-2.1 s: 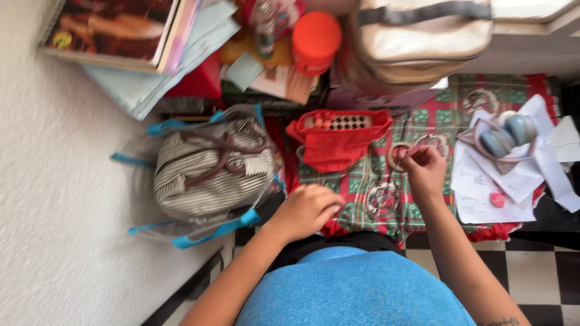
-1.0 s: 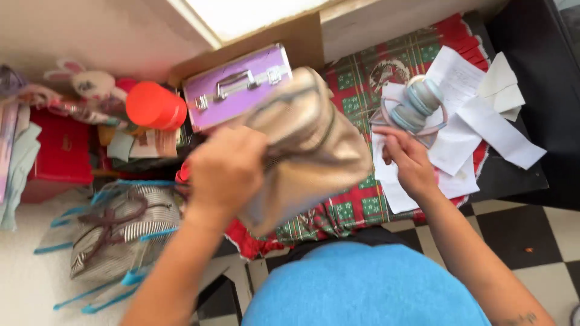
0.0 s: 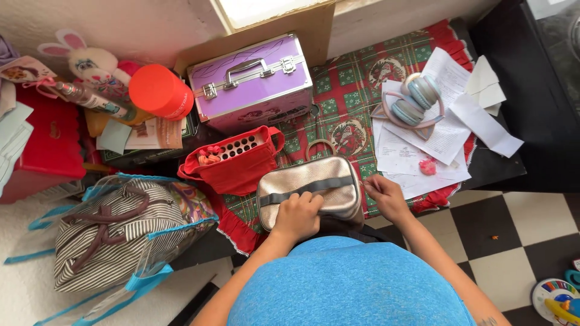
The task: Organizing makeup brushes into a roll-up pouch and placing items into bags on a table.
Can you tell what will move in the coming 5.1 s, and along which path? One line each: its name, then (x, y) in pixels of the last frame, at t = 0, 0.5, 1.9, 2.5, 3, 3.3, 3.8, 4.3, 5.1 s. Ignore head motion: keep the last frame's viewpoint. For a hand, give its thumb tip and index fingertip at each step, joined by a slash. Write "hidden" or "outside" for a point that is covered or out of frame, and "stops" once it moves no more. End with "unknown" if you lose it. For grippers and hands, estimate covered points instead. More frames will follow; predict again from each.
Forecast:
gold zippered makeup bag: (309, 195) (323, 177) (355, 172) (352, 167) (343, 167) (325, 171) stops
black roll-up brush pouch: hidden hidden (363, 159) (363, 159) (363, 159) (343, 186) (326, 190) (340, 170) (308, 159)
pink makeup brush: hidden hidden (305, 213) (319, 208) (333, 203) (370, 195) hidden hidden hidden
left hand: (313, 212)/(315, 207) (335, 166)/(324, 166) (359, 121)/(341, 133) (345, 152)/(336, 154) (319, 129)/(315, 116) (336, 168)/(331, 153) (311, 205)/(305, 179) (295, 193)/(294, 177) (313, 166)/(311, 155)
right hand: (366, 187)/(365, 187) (345, 186)/(346, 188) (315, 217)/(319, 217) (301, 220)/(305, 218) (339, 209)/(337, 202) (370, 212)/(368, 186) (348, 209)/(325, 169) (346, 202)/(338, 169) (351, 200)/(365, 208)

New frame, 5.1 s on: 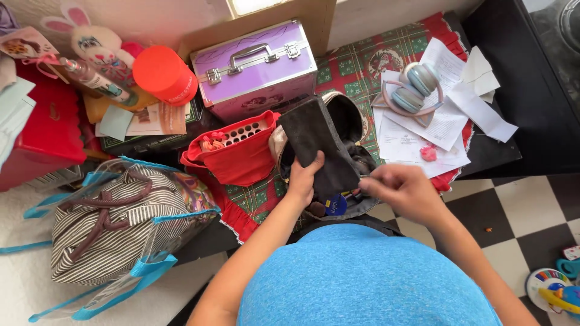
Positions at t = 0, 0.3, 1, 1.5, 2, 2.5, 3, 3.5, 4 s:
black roll-up brush pouch: (319, 147) (336, 146) (321, 160) (326, 153) (321, 156) (324, 156) stops
pink makeup brush: hidden (320, 208) (340, 153) (408, 150) (390, 141) (371, 131) (321, 147) (318, 148) (337, 144)
left hand: (323, 155)/(319, 145) (304, 143)/(326, 141) (300, 186)/(297, 175) (264, 181)/(260, 161) (270, 173)/(261, 161) (273, 173)/(265, 164) (289, 175)/(276, 173) stops
right hand: (365, 186)/(379, 194) (320, 214)/(316, 207) (331, 169)/(344, 158) (395, 156)/(398, 153) (394, 130)/(387, 126) (368, 130)/(381, 101) (324, 141)/(323, 123) (324, 138)/(322, 120) (342, 135)/(344, 119)

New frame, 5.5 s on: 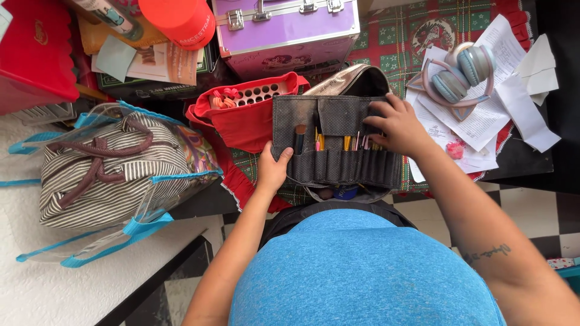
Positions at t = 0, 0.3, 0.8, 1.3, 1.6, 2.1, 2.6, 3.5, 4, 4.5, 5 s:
gold zippered makeup bag: (349, 142) (349, 142) (349, 142) (349, 142) (349, 142) (349, 142) (349, 142) (349, 142) (349, 142) (349, 142) (349, 126)
black roll-up brush pouch: (337, 140) (339, 136) (334, 140) (336, 146) (336, 147) (338, 109) (394, 106) (339, 175) (353, 169) (343, 168) (344, 153)
left hand: (291, 147)/(283, 146) (293, 147)/(286, 134) (287, 151)/(278, 142) (304, 154)/(299, 143) (323, 158)/(324, 144) (328, 149)/(333, 129) (342, 164)/(335, 154) (339, 152)/(339, 150) (334, 153)/(327, 156) (316, 135)/(311, 127) (308, 123)/(291, 108)
right hand: (372, 138)/(367, 119) (376, 113)/(377, 109) (387, 110)/(379, 109) (378, 166)/(370, 158) (346, 157)/(363, 135) (351, 159)/(353, 139) (405, 135)/(435, 115) (366, 174)/(357, 147) (397, 148)/(404, 137) (336, 193)/(335, 155) (358, 178)/(352, 142)

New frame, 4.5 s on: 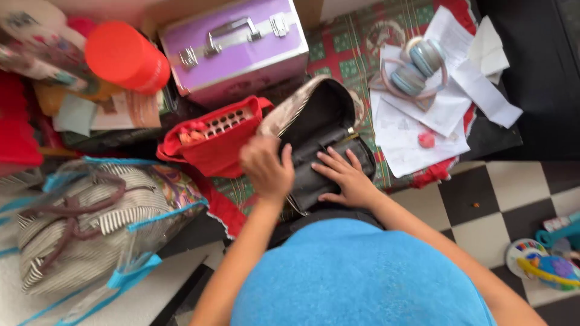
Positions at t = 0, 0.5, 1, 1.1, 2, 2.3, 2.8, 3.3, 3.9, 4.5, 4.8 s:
gold zippered makeup bag: (319, 143) (318, 136) (307, 166) stops
black roll-up brush pouch: (324, 174) (322, 160) (354, 115) (310, 98) (293, 144) (281, 141) (298, 103) (318, 92) (288, 103) (282, 120) (281, 119)
left hand: (291, 146)/(284, 140) (281, 137)/(262, 124) (340, 136)/(317, 102) (321, 113)/(286, 102) (244, 112)/(293, 111) (214, 123)/(285, 107) (269, 91)/(314, 89) (284, 70)/(262, 83) (231, 121)/(236, 123) (194, 149)/(172, 148) (309, 149)/(304, 120)
right hand: (321, 200)/(315, 163) (340, 182)/(327, 149) (347, 144)/(365, 99) (359, 137)/(377, 112) (390, 61)/(402, 51) (350, 136)/(336, 141) (355, 91)/(337, 97) (364, 95)/(349, 89) (246, 164)/(226, 153) (333, 163)/(323, 151) (341, 160)/(331, 148)

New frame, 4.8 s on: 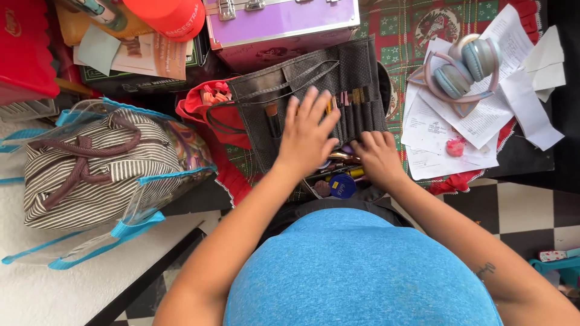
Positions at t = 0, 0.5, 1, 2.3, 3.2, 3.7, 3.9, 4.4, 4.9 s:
black roll-up brush pouch: (308, 101) (310, 99) (303, 102) (293, 111) (318, 107) stops
thin gold-handled makeup brush: hidden hidden (353, 145) hidden (365, 157) (365, 161) (367, 161) (357, 160) (345, 167)
left hand: (336, 138)/(337, 107) (318, 138)/(327, 95) (324, 144)/(323, 134) (310, 182)/(306, 172) (338, 169)/(334, 163) (338, 173)/(335, 165) (341, 167)/(338, 163) (337, 166)/(336, 162) (327, 171)/(326, 166)
right hand: (361, 155)/(353, 140) (367, 144)/(368, 139) (389, 146)/(384, 145) (332, 174)/(330, 152) (382, 155)/(376, 135) (399, 143)/(392, 137) (393, 154)/(392, 131) (383, 151)/(377, 139) (434, 130)/(434, 145)

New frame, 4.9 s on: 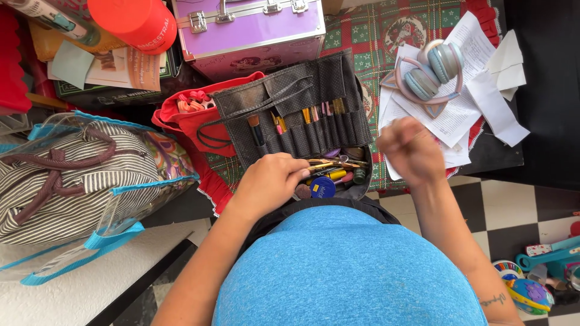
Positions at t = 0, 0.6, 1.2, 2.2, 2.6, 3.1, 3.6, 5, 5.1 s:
black roll-up brush pouch: (292, 110) (292, 110) (294, 121) (295, 122) (295, 122) (305, 117) (297, 115) (298, 127) (301, 129)
thin gold-handled makeup brush: (321, 166) (376, 150) (365, 87) (362, 104) (347, 105) stops
left hand: (308, 173)/(307, 168) (359, 164)/(357, 160) (341, 145)/(348, 155) (330, 93)/(326, 74) (324, 98)/(320, 90) (314, 74)/(309, 69) (312, 93)/(311, 81) (326, 101)/(325, 94) (324, 101)/(325, 94)
right hand: (409, 128)/(409, 141) (372, 153)/(367, 149) (358, 77)/(361, 59) (360, 98)/(362, 83) (365, 121)/(371, 102) (331, 184)/(322, 172) (332, 182)/(330, 174) (360, 88)/(361, 71) (362, 100)/(361, 89)

